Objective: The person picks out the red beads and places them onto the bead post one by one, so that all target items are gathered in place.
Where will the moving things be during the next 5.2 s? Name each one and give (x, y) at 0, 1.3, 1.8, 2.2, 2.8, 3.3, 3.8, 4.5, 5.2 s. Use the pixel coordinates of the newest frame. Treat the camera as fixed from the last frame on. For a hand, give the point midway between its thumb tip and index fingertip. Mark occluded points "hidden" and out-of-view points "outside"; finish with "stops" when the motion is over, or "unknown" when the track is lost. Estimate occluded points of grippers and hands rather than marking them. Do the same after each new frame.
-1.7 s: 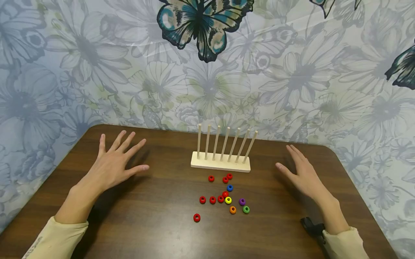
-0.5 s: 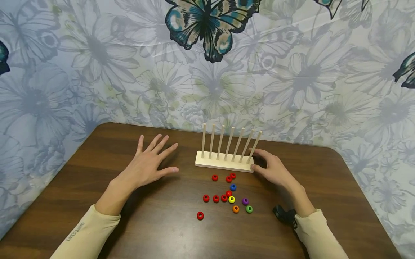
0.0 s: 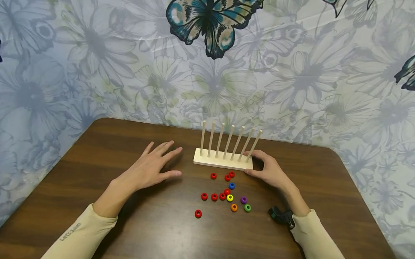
red bead: (198, 214) (198, 214) (199, 212) (198, 191) (196, 154) (200, 130) (203, 118) (204, 123) (202, 153)
left hand: (176, 161) (196, 217) (196, 214) (196, 192) (195, 155) (199, 131) (201, 118) (203, 121) (197, 119)

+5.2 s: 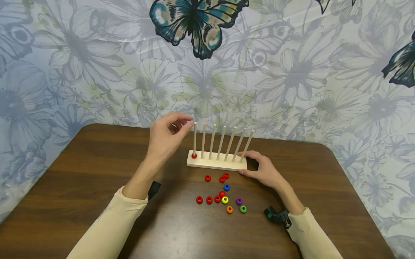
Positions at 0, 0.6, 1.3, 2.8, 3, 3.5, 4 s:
red bead: (207, 178) (207, 178) (207, 178) (207, 183) (207, 178) (200, 155) (196, 139)
left hand: (187, 122) (179, 137) (199, 164) (203, 184) (203, 179) (197, 157) (192, 141)

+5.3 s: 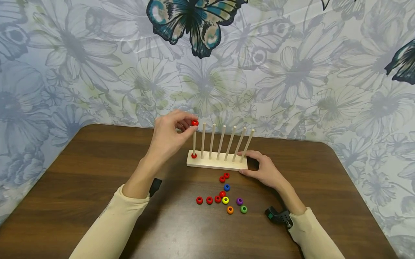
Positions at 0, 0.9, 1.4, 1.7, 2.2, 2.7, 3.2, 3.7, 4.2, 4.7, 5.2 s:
red bead: (195, 123) (194, 148) (194, 154) stops
red bead: (200, 200) (200, 200) (200, 200) (200, 200) (200, 200) (200, 200) (199, 201) (201, 196) (201, 181) (197, 159) (192, 129)
left hand: (192, 125) (189, 124) (186, 136) (182, 145) (190, 172) (196, 199) (196, 203) (197, 197) (197, 183) (194, 162) (188, 132)

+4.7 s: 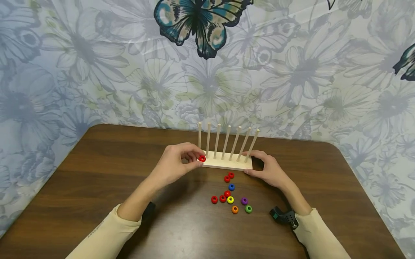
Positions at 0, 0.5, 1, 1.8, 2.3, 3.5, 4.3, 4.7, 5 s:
red bead: (202, 158) (197, 129) (199, 121) (199, 151) stops
red bead: (227, 179) (227, 179) (227, 179) (227, 179) (227, 179) (228, 178) (229, 173) (228, 168) (226, 156)
left hand: (199, 161) (194, 132) (196, 123) (192, 121) (207, 134) (224, 181) (225, 176) (225, 170) (223, 158)

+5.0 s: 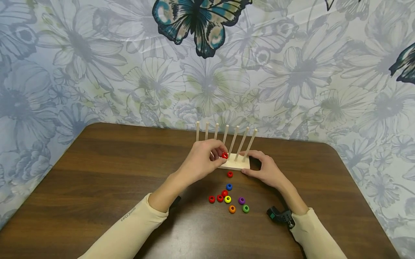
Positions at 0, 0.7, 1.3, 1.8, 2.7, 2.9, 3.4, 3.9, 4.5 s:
red bead: (224, 155) (200, 125) (197, 120) (197, 124) (196, 147) stops
left hand: (220, 158) (198, 127) (194, 122) (194, 123) (193, 127) (196, 129) (212, 164) (208, 197) (208, 199)

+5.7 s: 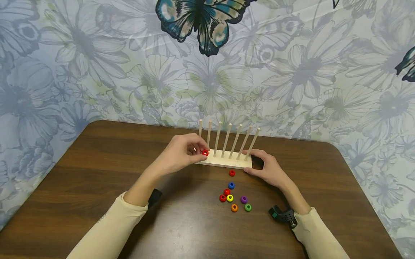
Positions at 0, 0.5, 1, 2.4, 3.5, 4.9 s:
red bead: (205, 153) (193, 131) (195, 120) (201, 125) (199, 143) (199, 143)
left hand: (202, 156) (191, 133) (194, 121) (196, 121) (217, 170) (219, 201)

